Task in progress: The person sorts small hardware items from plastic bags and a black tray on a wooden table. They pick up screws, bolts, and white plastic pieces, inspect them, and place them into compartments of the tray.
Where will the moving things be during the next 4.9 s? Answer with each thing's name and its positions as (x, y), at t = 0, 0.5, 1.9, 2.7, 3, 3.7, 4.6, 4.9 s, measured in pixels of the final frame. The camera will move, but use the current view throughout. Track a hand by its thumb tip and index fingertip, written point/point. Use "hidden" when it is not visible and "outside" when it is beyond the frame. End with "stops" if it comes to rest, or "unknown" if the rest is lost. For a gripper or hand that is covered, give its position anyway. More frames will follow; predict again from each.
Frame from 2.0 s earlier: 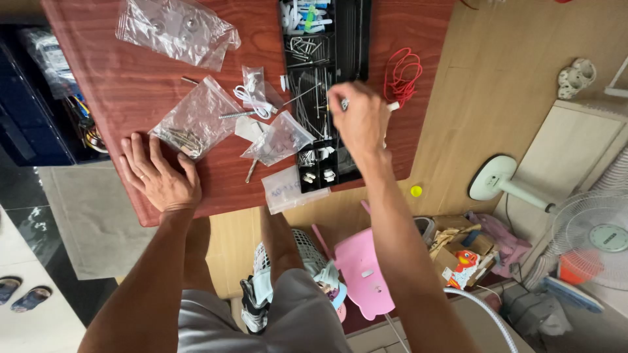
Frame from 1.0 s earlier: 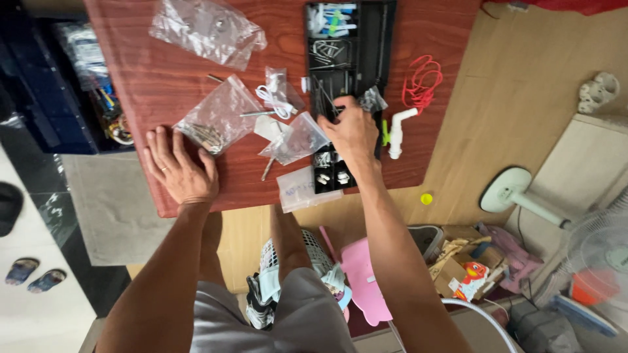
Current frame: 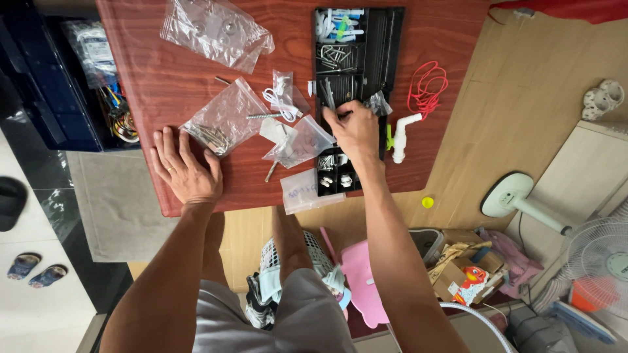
bundle of white zip ties: (330, 100) (330, 102) (353, 175) (335, 208) (338, 249) (333, 272) (325, 295) (323, 290)
left hand: (207, 151)/(182, 130) (208, 150)/(182, 130) (315, 188)/(324, 176) (328, 215)/(331, 228) (334, 249)/(345, 245) (341, 276)/(355, 268) (327, 259)/(346, 263) (324, 258)/(343, 258)
right hand: (326, 111)/(339, 113) (329, 116)/(331, 113) (353, 177)/(353, 186) (363, 227)/(363, 199) (356, 237)/(348, 219) (353, 270)/(345, 249) (319, 343)/(348, 323) (319, 336)/(350, 315)

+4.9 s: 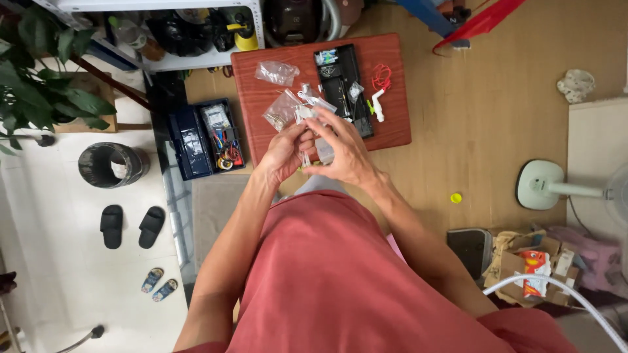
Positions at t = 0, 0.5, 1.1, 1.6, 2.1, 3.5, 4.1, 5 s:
bundle of white zip ties: (303, 137) (302, 120) (307, 121) (305, 121) (297, 121) (299, 117) (306, 121) (305, 120)
left hand: (303, 123)/(316, 122) (304, 120)/(311, 125) (307, 126)/(315, 138) (300, 124)/(310, 139) (298, 117)/(303, 122) (302, 116)/(305, 104) stops
right hand: (307, 173)/(309, 119) (306, 161)/(314, 114) (322, 114)/(317, 116) (364, 101)/(363, 100) (332, 118)/(327, 117) (313, 131)/(315, 127) (313, 124)/(316, 116) (311, 124)/(314, 117)

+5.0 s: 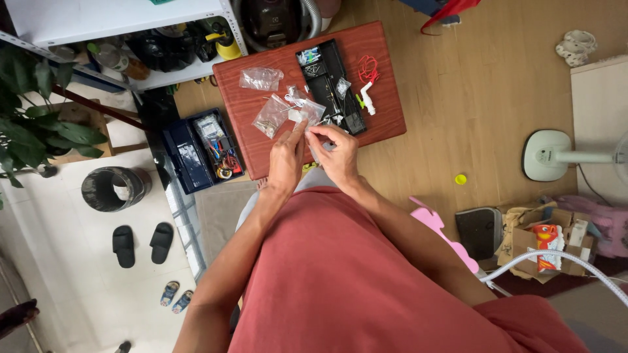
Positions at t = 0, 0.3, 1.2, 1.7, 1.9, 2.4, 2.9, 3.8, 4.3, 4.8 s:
bundle of white zip ties: (303, 131) (303, 131) (302, 133) (302, 134) (303, 137) (303, 139) (304, 139) (304, 144) (304, 142) (315, 144)
left hand: (301, 139)/(304, 119) (301, 139)/(303, 119) (300, 141)/(303, 119) (300, 139)/(304, 126) (302, 142)/(305, 133) (305, 140)/(310, 148) (306, 138)/(309, 144) (311, 149)/(311, 156) (306, 147)/(309, 154) (318, 153)/(318, 159)
right hand: (309, 134)/(311, 128) (308, 135)/(311, 129) (309, 137)/(308, 131) (307, 137)/(308, 130) (309, 138)/(309, 131) (311, 137)/(310, 135) (312, 135)/(312, 133) (327, 123)/(329, 122) (315, 158)/(309, 141) (333, 150)/(324, 144)

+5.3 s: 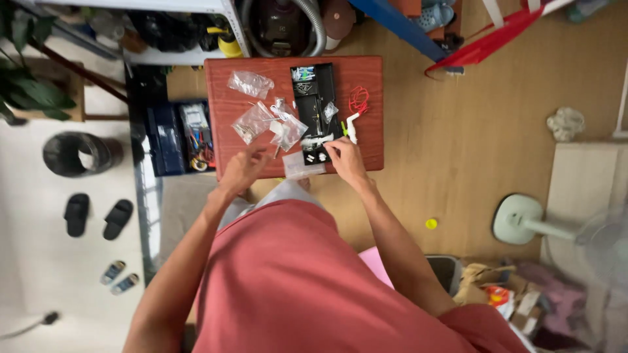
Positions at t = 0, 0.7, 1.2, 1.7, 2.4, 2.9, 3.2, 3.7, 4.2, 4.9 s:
bundle of white zip ties: (317, 141) (313, 114) (307, 100) (307, 100) (307, 100) (307, 100) (307, 93) (310, 95) (299, 75) (299, 75)
clear zip bag of small parts: (290, 132) (290, 132) (290, 132) (290, 132) (290, 132) (290, 132) (290, 132) (277, 117) (286, 118) (268, 107)
coiled white cable: (279, 112) (279, 112) (279, 112) (279, 112) (279, 112) (279, 112) (279, 112) (279, 112) (279, 112) (276, 84)
small narrow clear bag: (280, 103) (280, 103) (280, 103) (280, 103) (280, 103) (280, 103) (280, 103) (280, 103) (280, 103) (281, 76)
left hand: (269, 158)/(265, 149) (248, 178)/(244, 174) (254, 181)/(250, 177) (260, 173)/(259, 169) (282, 156)/(277, 155) (281, 141)/(280, 139) (288, 124)/(288, 122) (292, 111)/(285, 98) (281, 111)/(277, 105) (259, 103)/(252, 93)
right hand: (326, 147)/(325, 144) (314, 115)/(315, 114) (324, 149)/(325, 150) (331, 156)/(331, 155) (322, 141)/(323, 139) (316, 102)/(321, 104) (306, 102)/(309, 102) (313, 107)/(316, 108) (306, 101)/(311, 98) (313, 109)/(316, 108)

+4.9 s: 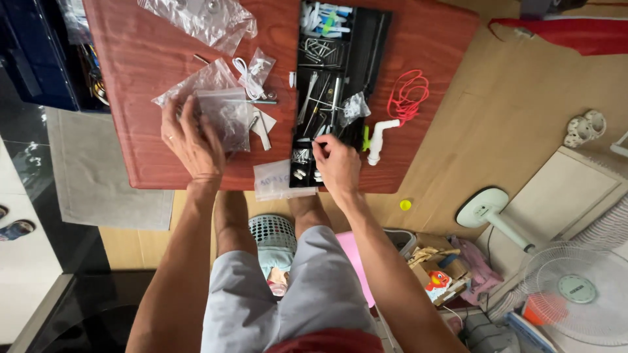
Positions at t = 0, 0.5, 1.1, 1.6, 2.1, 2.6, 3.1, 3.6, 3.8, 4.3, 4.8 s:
clear zip bag of small parts: (225, 118) (236, 125) (252, 122) (259, 118) stops
small bunch of white wall plugs: hidden hidden hidden (325, 142) (325, 142) (322, 148) (321, 148) (321, 148) (338, 85) (329, 32) (329, 32)
left hand: (206, 118)/(191, 97) (227, 127)/(212, 104) (248, 131)/(241, 108) (249, 125)/(248, 101) stops
right hand: (314, 143)/(319, 140) (306, 146)/(314, 144) (302, 153)/(308, 149) (325, 103)/(333, 107) (332, 121)/(335, 115) (333, 147)/(326, 136) (334, 152)/(322, 142) (330, 144)/(328, 146) (343, 92)/(337, 85) (346, 42)/(349, 31) (331, 129)/(337, 125)

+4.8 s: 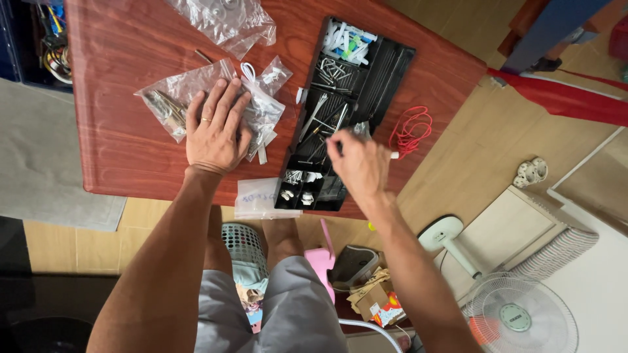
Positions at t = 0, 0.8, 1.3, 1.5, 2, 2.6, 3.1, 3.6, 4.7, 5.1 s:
long metal bolt: hidden hidden (323, 144) (328, 144) (337, 87) (334, 90) (328, 87) stops
right hand: (329, 142)/(336, 139) (325, 141)/(327, 141) (323, 142)/(328, 142) (334, 147)/(339, 147) (361, 93)/(365, 81) (352, 102)/(358, 96) (331, 142)/(336, 133) (314, 152)/(318, 139) (310, 159)/(326, 145) (297, 168)/(325, 154)

